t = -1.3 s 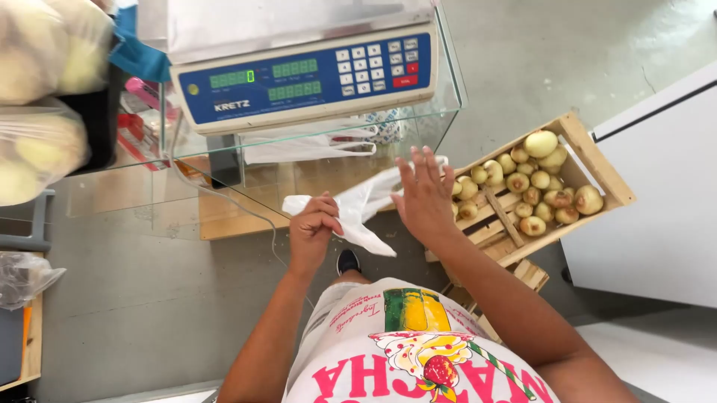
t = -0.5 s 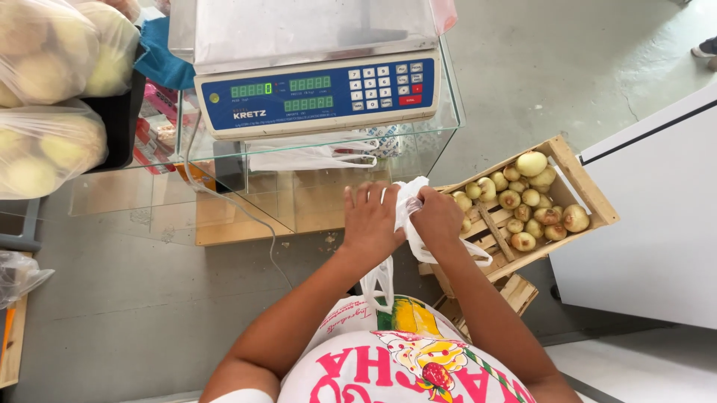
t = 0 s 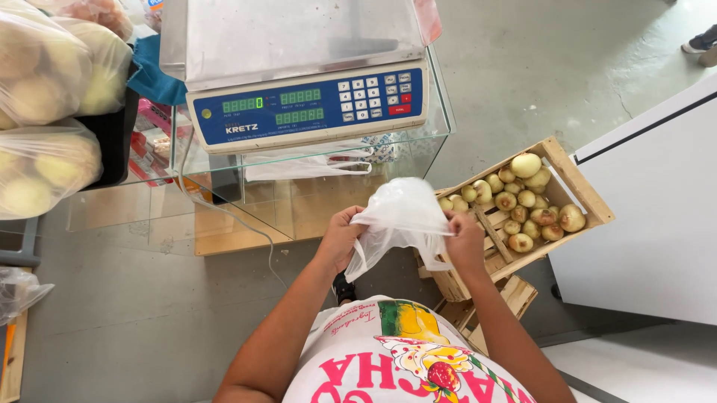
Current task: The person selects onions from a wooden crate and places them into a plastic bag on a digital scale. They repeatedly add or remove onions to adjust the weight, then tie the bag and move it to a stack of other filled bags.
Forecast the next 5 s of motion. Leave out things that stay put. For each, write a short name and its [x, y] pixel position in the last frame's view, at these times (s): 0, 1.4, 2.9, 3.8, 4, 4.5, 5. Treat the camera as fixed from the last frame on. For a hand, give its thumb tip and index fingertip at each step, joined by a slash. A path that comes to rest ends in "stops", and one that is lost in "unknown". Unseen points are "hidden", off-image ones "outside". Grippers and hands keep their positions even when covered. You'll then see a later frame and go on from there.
white plastic bag: [401, 218] [336, 93] outside hidden hidden hidden hidden
left hand: [373, 223]/[374, 217] [213, 66]/[231, 51] [257, 40]/[249, 23] [392, 139]/[393, 134] [400, 166]/[399, 161] [375, 181]/[379, 176] [373, 217]/[383, 206]
right hand: [444, 227]/[452, 237] [468, 33]/[425, 44] outside/[380, 6] [481, 219]/[484, 217] [448, 214]/[450, 205] [459, 232]/[459, 218] [449, 209]/[457, 187]

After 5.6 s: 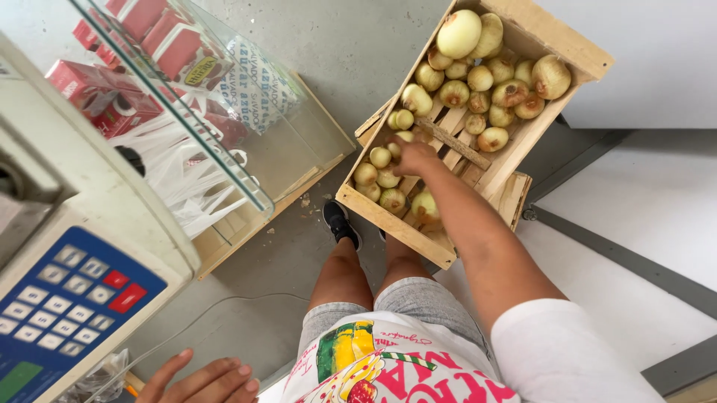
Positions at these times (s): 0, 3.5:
right hand: [393, 176]/[389, 138] [490, 93]/[499, 96]

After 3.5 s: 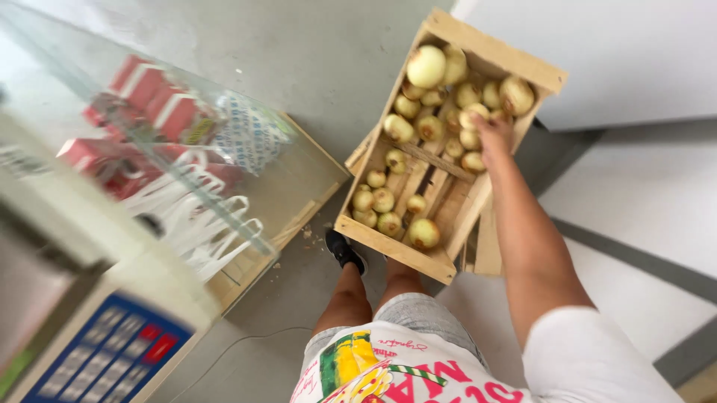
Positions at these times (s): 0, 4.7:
right hand: [469, 114]/[477, 116] [455, 141]/[506, 102]

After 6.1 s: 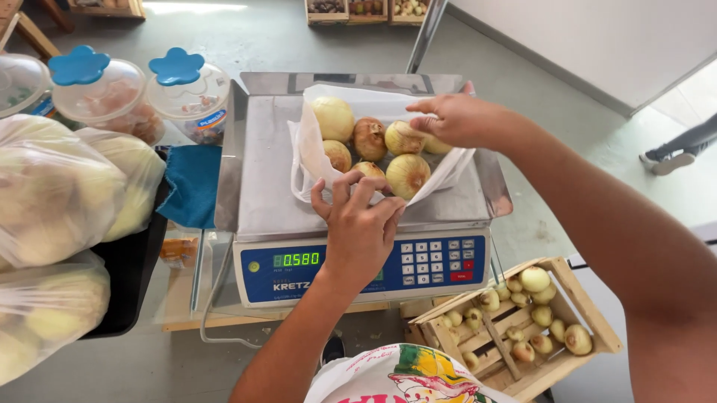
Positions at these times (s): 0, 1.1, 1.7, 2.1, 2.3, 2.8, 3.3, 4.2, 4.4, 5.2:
handful of pale yellow onions: [417, 137] hidden hidden hidden hidden hidden hidden hidden hidden [443, 124]
handful of golden and pale onions: hidden [564, 338] [537, 341] [554, 308] [547, 306] [554, 306] [550, 323] [398, 110] [369, 112] [366, 110]
left hand: [403, 203]/[401, 204] [486, 333]/[492, 321] [485, 337]/[491, 334] [487, 336]/[495, 332] [467, 342]/[471, 330] [468, 341]/[471, 324] [508, 332]/[514, 320] [332, 67]/[319, 68] [361, 80]/[341, 82] [364, 109]/[366, 109]
right hand: [408, 120]/[411, 116] [560, 349]/[568, 342] [526, 348]/[532, 331] [539, 306]/[548, 303] [531, 308]/[538, 303] [542, 300]/[543, 302] [574, 323]/[545, 314] [383, 113]/[391, 101] [335, 148]/[363, 112] [326, 153]/[361, 119]

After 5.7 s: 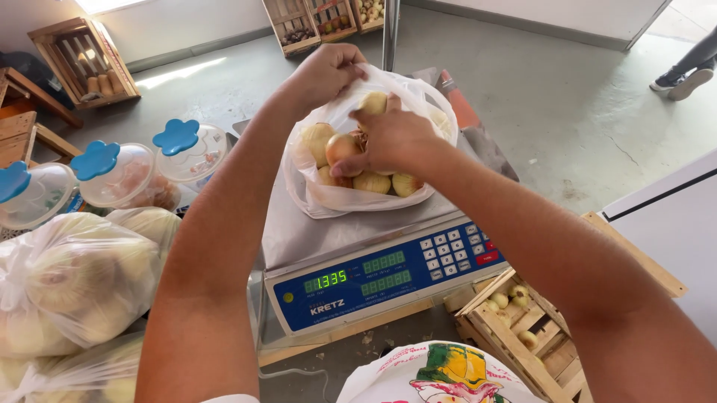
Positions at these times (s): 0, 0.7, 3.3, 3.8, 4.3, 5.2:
white plastic bag: [370, 146] [364, 159] stops
handful of golden and pale onions: [356, 134] [365, 142] hidden hidden [351, 152] [351, 152]
pair of small pale onions: hidden hidden [523, 303] [540, 294] [522, 297] [371, 86]
left hand: [361, 73]/[363, 82] [378, 137]/[370, 103] unknown
right hand: [329, 170]/[353, 114] [373, 117]/[392, 106] [490, 321]/[497, 304] [524, 299]/[509, 305] [503, 299]/[496, 305] [382, 58]/[360, 71]

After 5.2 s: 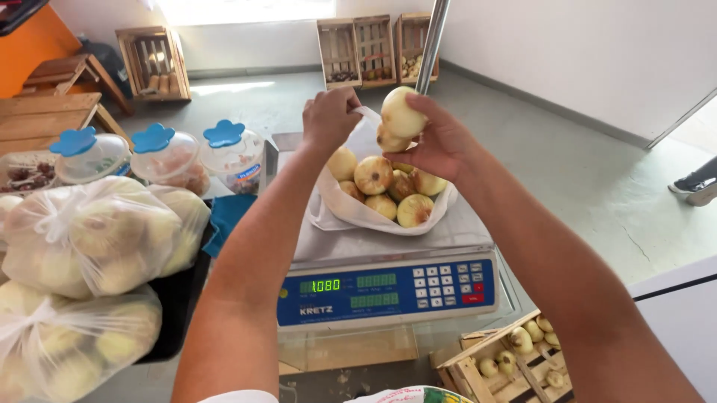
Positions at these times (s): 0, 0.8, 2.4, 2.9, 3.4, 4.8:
white plastic bag: [383, 185] [384, 178] [515, 199] [515, 199] [515, 199] [377, 186]
pair of small pale onions: [401, 119] [394, 150] hidden hidden hidden hidden
round yellow onion: outside outside outside outside [541, 378] hidden
left hand: [358, 114]/[360, 112] [326, 132]/[327, 133] unknown
right hand: [414, 98]/[394, 106] [386, 165]/[393, 128] [534, 384]/[537, 378] outside [526, 381]/[550, 377] [325, 175]/[332, 117]

